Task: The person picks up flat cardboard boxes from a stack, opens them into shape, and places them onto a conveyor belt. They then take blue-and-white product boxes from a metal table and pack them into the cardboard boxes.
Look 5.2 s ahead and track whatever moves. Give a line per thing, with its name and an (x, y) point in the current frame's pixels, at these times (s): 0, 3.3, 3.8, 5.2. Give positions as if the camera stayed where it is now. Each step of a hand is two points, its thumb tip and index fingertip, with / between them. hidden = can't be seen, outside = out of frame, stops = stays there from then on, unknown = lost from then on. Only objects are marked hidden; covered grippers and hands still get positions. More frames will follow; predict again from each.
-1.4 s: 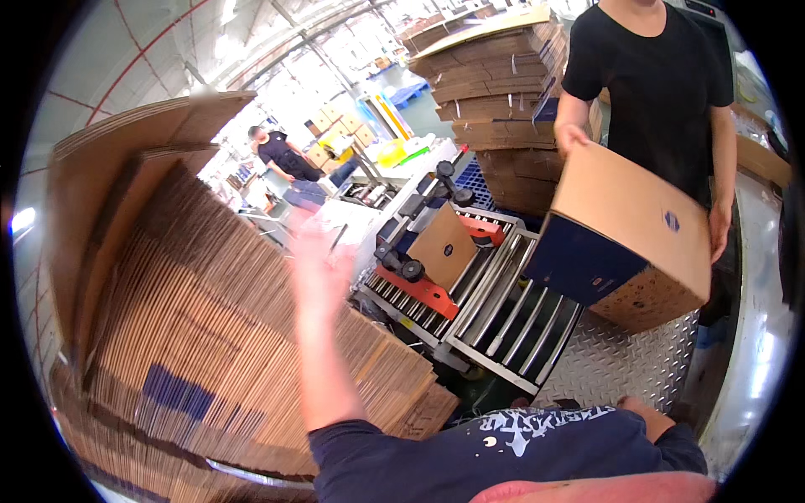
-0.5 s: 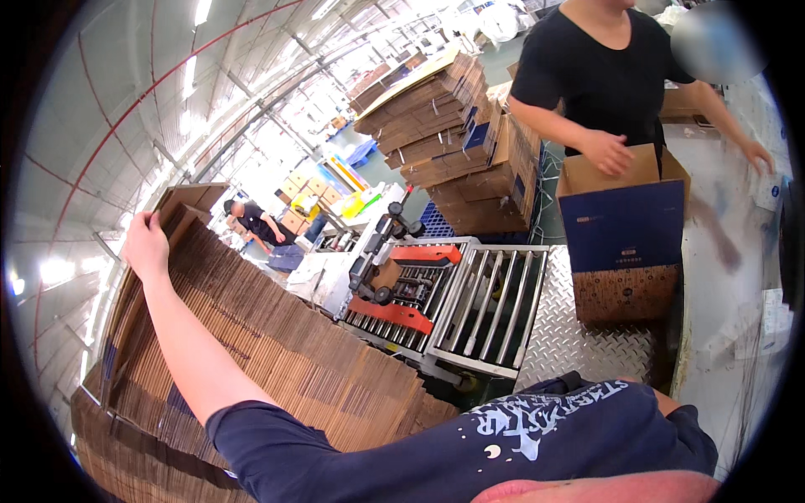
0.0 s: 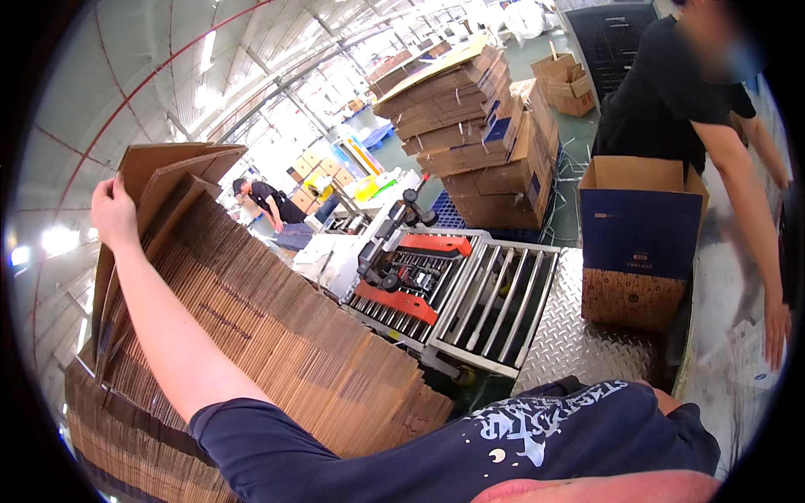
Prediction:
brown and navy cardboard box: (148, 182) (566, 224) (533, 300) (558, 325)
left hand: (116, 177)/(113, 187) (375, 129)/(317, 97) (435, 241)/(431, 230) (504, 296)/(504, 263)

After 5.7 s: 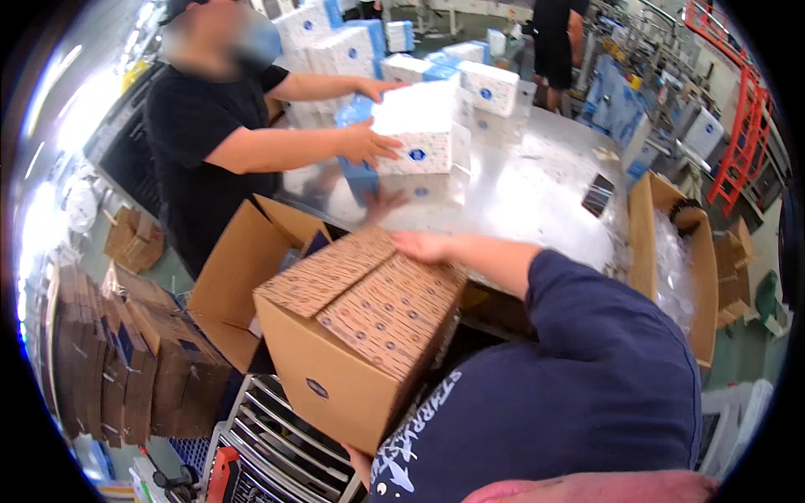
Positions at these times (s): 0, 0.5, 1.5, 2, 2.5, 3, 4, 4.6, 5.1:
brown and navy cardboard box: (358, 333) (312, 398) (362, 332) (341, 373) (338, 350) stops
blue-and-white tissue pack: hidden hidden (418, 88) (422, 85) (413, 163) (406, 181) (390, 206) (371, 213) (240, 275)
blue-and-white tissue pack: hidden hidden (463, 102) (463, 102) (476, 103) (416, 167) (420, 186) (434, 184) (328, 310)
blue-and-white tissue pack: hidden hidden hidden (469, 63) (469, 63) (425, 82) (460, 154) (493, 157) (407, 316)
left hand: (325, 428)/(330, 419) (344, 461)/(346, 428) (360, 415)/(317, 419) (356, 441)/(338, 425) (368, 247)/(353, 232) (399, 207)/(371, 192) (380, 218)/(380, 219) (418, 272)/(406, 244) (242, 363)/(249, 328)
right hand: (388, 249)/(388, 240) (306, 346)/(268, 318) (387, 232)/(376, 224) (392, 120)/(388, 114) (472, 123)/(441, 97) (428, 99)/(424, 87) (450, 153)/(442, 152) (497, 159)/(477, 167) (472, 327)/(444, 328)

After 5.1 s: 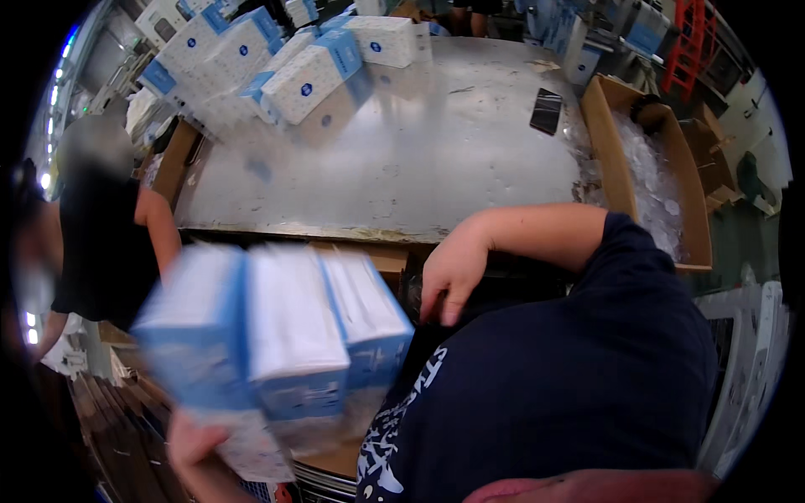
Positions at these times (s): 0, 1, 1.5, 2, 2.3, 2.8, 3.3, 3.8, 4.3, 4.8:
brown and navy cardboard box: (333, 402) (338, 332) (323, 345) (343, 341) (325, 317) stops
blue-and-white tissue pack: (201, 340) (334, 333) (334, 333) (334, 333) (334, 333) (334, 333) (334, 333) (334, 333) hidden hidden
blue-and-white tissue pack: (296, 333) (361, 326) (361, 326) (361, 326) (361, 326) (361, 326) (361, 326) (361, 326) hidden hidden
blue-and-white tissue pack: (367, 321) (394, 336) (394, 336) (394, 336) (394, 336) (394, 336) (394, 336) (394, 336) hidden hidden
blue-and-white tissue pack: (312, 75) (312, 75) (312, 75) (312, 75) (312, 75) (312, 101) (320, 106) (320, 106) (312, 136) (319, 163)
blue-and-white tissue pack: (381, 40) (381, 40) (381, 40) (381, 40) (381, 40) (381, 40) (343, 69) (342, 95) (342, 95) (374, 153)
blue-and-white tissue pack: hidden hidden hidden hidden hidden hidden (337, 43) (334, 61) (359, 39) (375, 77)
left hand: (238, 420)/(232, 382) (393, 331)/(382, 311) (379, 290)/(382, 279) (359, 345)/(356, 345) (355, 350)/(354, 353) (355, 351)/(346, 354) (362, 356)/(360, 368) (342, 330)/(341, 342) (328, 140)/(314, 146) (344, 188)/(330, 183)
right hand: (439, 312)/(414, 315) (582, 161)/(583, 163) (379, 269)/(372, 275) (391, 279)/(384, 276) (353, 190)/(347, 182) (348, 88)/(328, 71) (368, 71)/(352, 54) (312, 72)/(319, 64) (368, 91)/(372, 90) (399, 128)/(393, 116)

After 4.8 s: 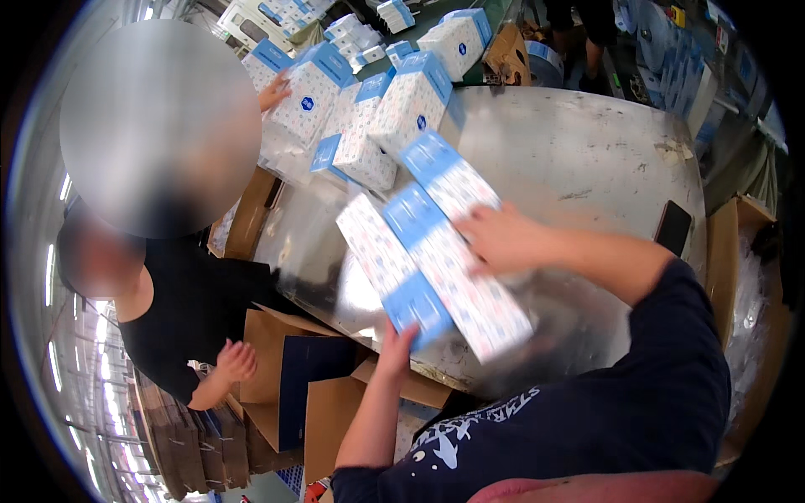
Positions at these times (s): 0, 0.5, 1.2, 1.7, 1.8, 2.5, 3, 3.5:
brown and navy cardboard box: (371, 415) (371, 415) (391, 445) (404, 444) (404, 438) (404, 456) (360, 462) outside
blue-and-white tissue pack: (392, 270) (417, 305) (365, 422) (378, 423) (378, 423) hidden hidden hidden
blue-and-white tissue pack: (455, 270) (479, 283) (394, 462) (394, 462) (394, 462) hidden hidden hidden
blue-and-white tissue pack: (459, 191) (544, 285) (418, 486) (418, 486) (418, 486) hidden hidden hidden
left hand: (412, 323)/(401, 302) (420, 356)/(412, 318) (385, 473)/(360, 456) outside/(391, 489) (406, 502)/(397, 485) (391, 487)/(360, 482) (319, 493)/(306, 491) outside
right hand: (482, 273)/(479, 245) (540, 258)/(524, 247) (428, 453)/(426, 435) (437, 409)/(447, 405) (446, 390)/(455, 385) (365, 430)/(359, 422) (352, 451)/(360, 437) (312, 499)/(310, 483)

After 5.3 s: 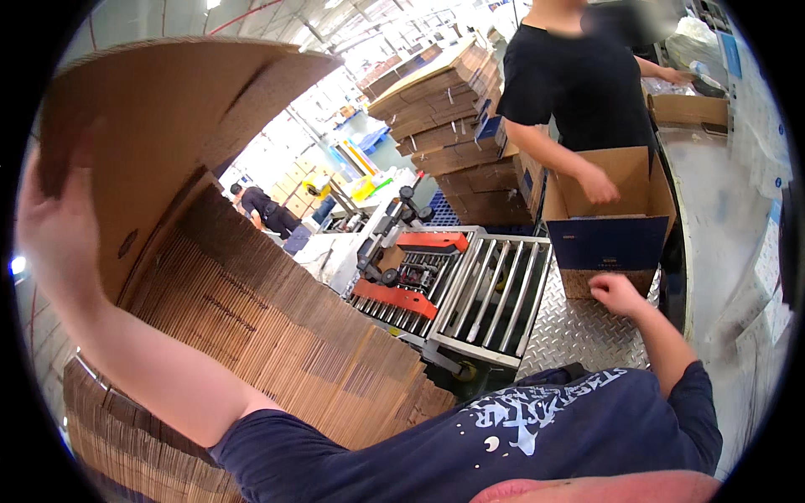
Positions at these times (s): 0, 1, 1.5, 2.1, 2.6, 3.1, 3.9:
brown and navy cardboard box: (151, 126) (81, 262) (156, 180) (532, 57) (453, 266) (459, 296) (466, 304)
left hand: (102, 134)/(83, 122) (52, 285)/(44, 275) unknown
right hand: (598, 291)/(596, 283) (203, 174)/(202, 129) (343, 49)/(366, 23) (754, 279)/(740, 174) (557, 357)/(546, 322) (529, 349)/(529, 318) (526, 337)/(531, 339)

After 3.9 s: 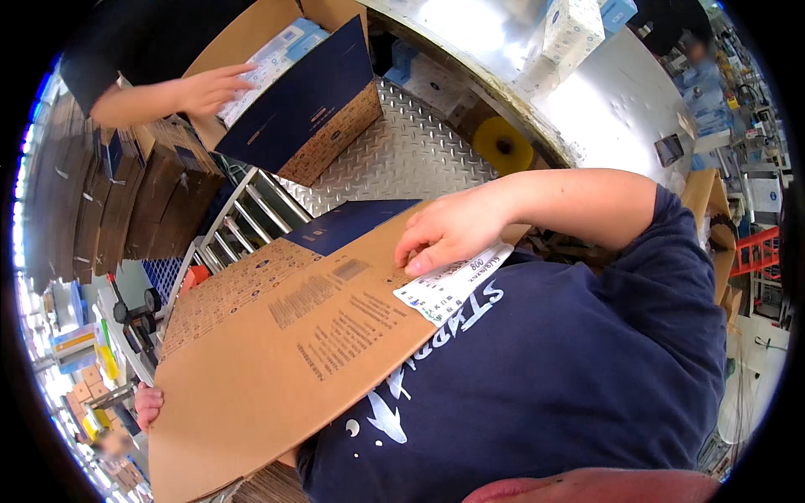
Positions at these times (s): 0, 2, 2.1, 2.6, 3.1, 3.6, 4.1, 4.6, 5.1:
brown and navy cardboard box: (302, 340) (246, 365) (237, 337) (228, 291) (238, 263) (313, 224) (372, 184) (340, 222) (335, 195)
white paper label: (453, 283) (258, 351) (249, 351) (218, 429) stops
left hand: (152, 420)/(150, 403) (272, 387)/(190, 373) (233, 352)/(222, 356) (226, 435)/(235, 424) (230, 388)/(242, 381) (220, 200)/(159, 222) (443, 331)/(386, 256) (315, 281)/(250, 276) (275, 339)/(267, 332)
right hand: (411, 276)/(402, 265) (447, 285)/(267, 258) (384, 329)/(264, 270) (332, 293)/(281, 259) (348, 267)/(297, 233) (372, 223)/(327, 189) (356, 128)/(334, 125) (350, 150)/(307, 114) (443, 96)/(425, 117)

